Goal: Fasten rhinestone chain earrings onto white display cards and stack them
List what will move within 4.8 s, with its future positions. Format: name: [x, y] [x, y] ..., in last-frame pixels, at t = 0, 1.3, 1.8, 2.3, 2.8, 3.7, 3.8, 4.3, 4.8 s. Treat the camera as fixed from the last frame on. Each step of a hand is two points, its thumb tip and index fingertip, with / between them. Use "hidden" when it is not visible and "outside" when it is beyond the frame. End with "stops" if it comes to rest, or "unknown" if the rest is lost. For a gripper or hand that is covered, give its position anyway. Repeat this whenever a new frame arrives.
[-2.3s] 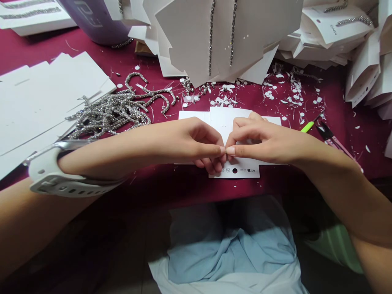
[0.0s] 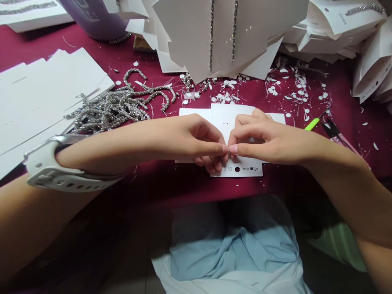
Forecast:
left hand: [230, 156]/[225, 169] [231, 151]/[225, 168] [230, 152]/[226, 169] [230, 150]/[226, 149] [225, 149]/[222, 148] [224, 153]/[225, 144] [223, 154]/[225, 146] [231, 157]/[216, 166] [230, 157]/[219, 165]
right hand: [228, 150]/[232, 161] [228, 148]/[232, 159] [228, 148]/[233, 161] [235, 127]/[235, 142] [327, 47]/[320, 61] [305, 62]/[297, 78] [292, 73]/[285, 86] [228, 154]/[239, 155] [223, 155]/[238, 158]

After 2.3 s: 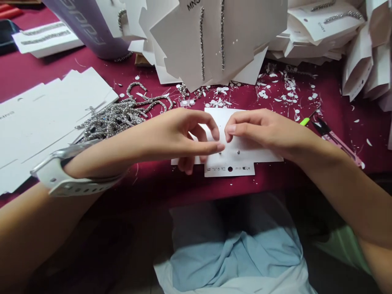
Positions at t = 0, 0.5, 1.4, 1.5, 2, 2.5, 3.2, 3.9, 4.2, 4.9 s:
left hand: [222, 151]/[219, 150] [218, 151]/[217, 150] [217, 154]/[218, 146] [215, 155]/[219, 148] [223, 158]/[210, 167] [222, 158]/[214, 166] [221, 157]/[216, 165] [219, 155]/[216, 166] [218, 156]/[217, 165] [217, 159]/[217, 155]
right hand: [225, 130]/[226, 144] [301, 55]/[297, 67] [287, 68]/[281, 82] [274, 79]/[270, 91] [220, 155]/[232, 156] [216, 156]/[231, 159] [216, 153]/[230, 159] [216, 154]/[231, 161] [217, 153]/[231, 161] [311, 38]/[302, 72]

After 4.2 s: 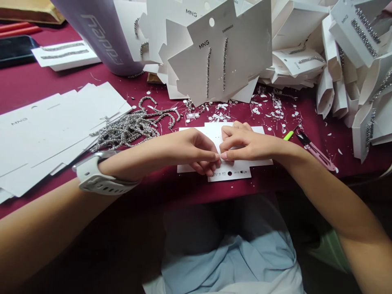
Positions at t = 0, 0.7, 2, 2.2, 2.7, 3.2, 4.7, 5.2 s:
left hand: [221, 161]/[219, 169] [220, 164]/[219, 161] [222, 169]/[234, 167] [225, 168]/[237, 165] [226, 174]/[235, 165] [225, 172]/[234, 163] [227, 166]/[226, 163] unknown
right hand: [219, 159]/[231, 166] [287, 80]/[283, 99] [277, 114]/[276, 116] [282, 105]/[277, 102] [243, 147]/[244, 148] [241, 151]/[240, 151] [245, 146]/[238, 159] [248, 148]/[240, 157]

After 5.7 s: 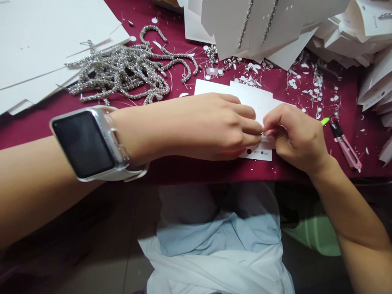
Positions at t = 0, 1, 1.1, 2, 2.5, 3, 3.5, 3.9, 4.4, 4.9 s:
left hand: [259, 146]/[250, 146] [252, 146]/[251, 154] unknown
right hand: [276, 127]/[267, 136] [269, 131]/[267, 134] [280, 123]/[276, 136] [264, 131]/[271, 151] [261, 132]/[270, 152] [261, 130]/[271, 151] [261, 134]/[270, 151] [261, 134]/[268, 151] [260, 135]/[267, 151] [274, 127]/[282, 144]

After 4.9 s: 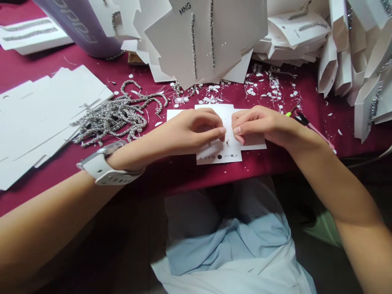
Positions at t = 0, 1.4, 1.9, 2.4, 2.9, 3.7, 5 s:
pink thread snips: [311, 128] [311, 128] [310, 125] [282, 137] [245, 140] [240, 144] [239, 143]
left hand: [227, 135]/[224, 141] [214, 163]/[228, 137] [214, 153]/[225, 136] [212, 149]/[224, 136] [225, 148]/[228, 125] [227, 144]/[227, 137] [226, 142]/[227, 140]
right hand: [233, 133]/[242, 146] [301, 124]/[300, 112] [319, 127]/[309, 125] [265, 138]/[268, 134] [250, 131]/[252, 144] [248, 133]/[252, 146] [245, 132]/[251, 146]

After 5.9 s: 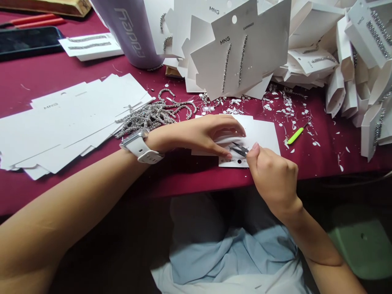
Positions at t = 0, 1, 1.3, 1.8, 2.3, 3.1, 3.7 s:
pink thread snips: [244, 152] [241, 152] [242, 151] [243, 149] [245, 150] [321, 132] [336, 138]
left hand: [231, 155]/[246, 139] [232, 153]/[235, 149] [232, 153]/[233, 148] [232, 150]/[235, 147] [233, 150]/[234, 149] [236, 144]/[238, 141] [242, 146]/[243, 145]
right hand: [255, 147]/[258, 161] [252, 144]/[258, 161] [252, 143]/[259, 158] [256, 141]/[260, 157] [257, 141]/[261, 157] [327, 135]/[325, 143] [271, 166]/[268, 145]

